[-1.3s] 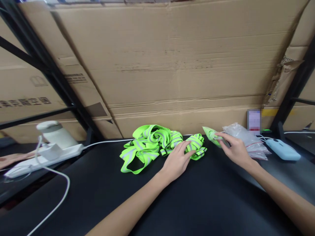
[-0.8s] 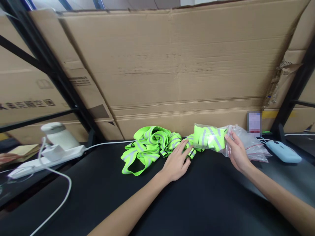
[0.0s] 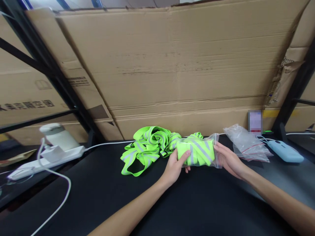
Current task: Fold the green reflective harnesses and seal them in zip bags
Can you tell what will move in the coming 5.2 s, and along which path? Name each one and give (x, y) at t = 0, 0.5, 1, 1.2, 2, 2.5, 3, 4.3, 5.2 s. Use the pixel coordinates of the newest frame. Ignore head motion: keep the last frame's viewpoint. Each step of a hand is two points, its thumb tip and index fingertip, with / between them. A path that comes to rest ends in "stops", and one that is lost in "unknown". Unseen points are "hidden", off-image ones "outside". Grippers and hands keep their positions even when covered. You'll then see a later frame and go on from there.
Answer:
green reflective harness: (196, 152) (192, 151) (196, 159) (197, 162) (188, 162) (186, 161) (185, 162) (188, 165) (218, 149)
clear zip bag: (199, 151) (196, 151) (200, 161) (201, 166) (194, 168) (193, 169) (193, 170) (191, 167) (170, 137)
left hand: (191, 150)/(188, 152) (186, 147)/(184, 149) (185, 149)/(178, 140) (197, 164)/(189, 169) (203, 173)/(198, 175) (201, 172)/(198, 178) (201, 171)/(197, 179) (177, 147)/(167, 160) (146, 131)/(154, 139)
right hand: (213, 145)/(205, 140) (211, 151)/(210, 153) (210, 160)/(209, 160) (206, 165)/(203, 168) (201, 172)/(202, 179) (203, 177)/(202, 181) (206, 175)/(207, 187) (203, 164)/(210, 175) (223, 142)/(232, 144)

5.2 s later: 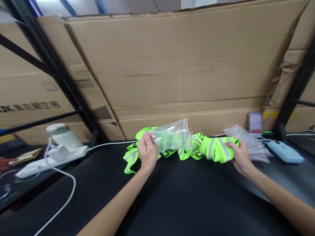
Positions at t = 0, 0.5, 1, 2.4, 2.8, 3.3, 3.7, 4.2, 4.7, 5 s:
green reflective harness: (218, 149) (210, 139) (210, 139) (210, 139) (210, 139) (210, 139) (210, 139) (210, 139) (211, 140) (211, 142)
clear zip bag: (171, 136) (189, 149) (217, 134) (237, 134) (239, 136) stops
left hand: (149, 131)/(156, 139) (171, 138)/(173, 145) (181, 145)/(180, 147) (186, 154)/(187, 153) (186, 154)/(187, 154) (188, 157)/(190, 147) (189, 160)/(192, 152) (176, 149)/(176, 142) (179, 150)/(181, 140) (184, 157)/(198, 151)
right hand: (223, 142)/(232, 144) (216, 148)/(210, 152) (229, 135)/(229, 128) (232, 141)/(230, 135) (229, 146)/(231, 134) (219, 146)/(218, 136) (211, 159)/(207, 152) (213, 157)/(212, 150) (215, 154)/(217, 152) (216, 152)/(217, 150)

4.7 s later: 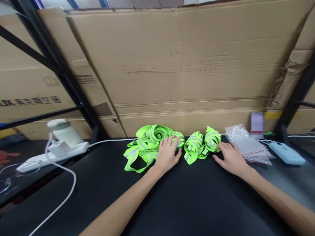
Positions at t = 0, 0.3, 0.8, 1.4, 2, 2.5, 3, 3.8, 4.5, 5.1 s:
green reflective harness: (195, 147) (197, 147) (196, 146) (193, 145) (195, 158) (198, 161) (199, 163) (201, 167) (200, 170) (199, 167)
left hand: (180, 149)/(182, 138) (185, 155)/(199, 150) (186, 156)/(197, 147) (179, 150)/(187, 139) (186, 143)/(185, 142) (195, 160)/(190, 144) (192, 147)/(186, 158) (194, 154)/(186, 135) (191, 156)/(193, 150) (184, 148)/(182, 146)
right hand: (216, 154)/(217, 151) (217, 152)/(218, 150) (210, 158)/(205, 148) (206, 169)/(202, 165) (205, 163)/(207, 141) (211, 147)/(212, 158) (207, 158)/(214, 158) (214, 146)/(219, 157) (215, 155)/(208, 157) (213, 156)/(212, 154)

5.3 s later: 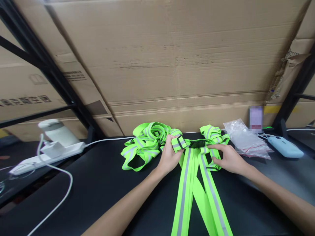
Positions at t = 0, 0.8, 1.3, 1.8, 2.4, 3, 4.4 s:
green reflective harness: (197, 164) (194, 161) (194, 161) (193, 164) (195, 166) (197, 152) (207, 151)
left hand: (185, 145)/(178, 142) (178, 138)/(171, 138) (171, 134)/(164, 132) (173, 137)/(172, 130) (191, 152)/(190, 148) (190, 127)/(189, 129) (203, 126)/(202, 117)
right hand: (214, 156)/(207, 148) (219, 140)/(217, 138) (220, 140)/(218, 138) (217, 143)/(215, 142) (215, 151)/(213, 151) (207, 116)/(206, 112) (209, 129)/(207, 133)

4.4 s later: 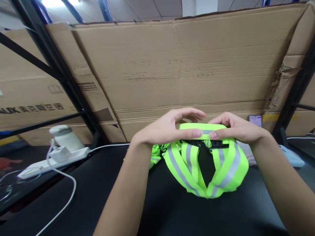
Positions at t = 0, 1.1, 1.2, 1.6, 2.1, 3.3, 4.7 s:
green reflective harness: (206, 157) (194, 160) (195, 144) (190, 126) (195, 139) (199, 190) (196, 178)
left hand: (202, 135)/(201, 126) (192, 125)/(187, 126) (188, 114)/(184, 115) (184, 114)/(181, 114) (190, 138)/(188, 139) (176, 162)/(176, 154) (190, 184)/(191, 169)
right hand: (208, 138)/(207, 141) (203, 129)/(203, 127) (202, 118)/(202, 114) (205, 117)/(201, 110) (209, 136)/(205, 134) (215, 227)/(203, 183) (218, 193)/(226, 178)

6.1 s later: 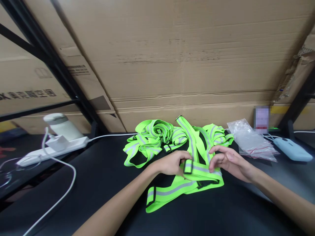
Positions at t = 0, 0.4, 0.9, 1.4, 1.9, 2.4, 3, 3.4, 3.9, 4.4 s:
left hand: (193, 183)/(190, 170) (194, 189)/(198, 172) (148, 199)/(171, 174) (147, 211)/(161, 183) (191, 166)/(197, 157) (198, 175)/(205, 161) (202, 183)/(203, 167) (192, 202)/(192, 183) (188, 195)/(195, 173) (185, 187)/(191, 175)
right hand: (225, 157)/(211, 154) (222, 156)/(215, 159) (206, 192)/(200, 182) (206, 183)/(202, 179) (202, 191)/(195, 186) (208, 178)/(209, 180) (208, 182)/(201, 173) (205, 199)/(200, 179) (207, 184)/(201, 177) (207, 194)/(199, 173)

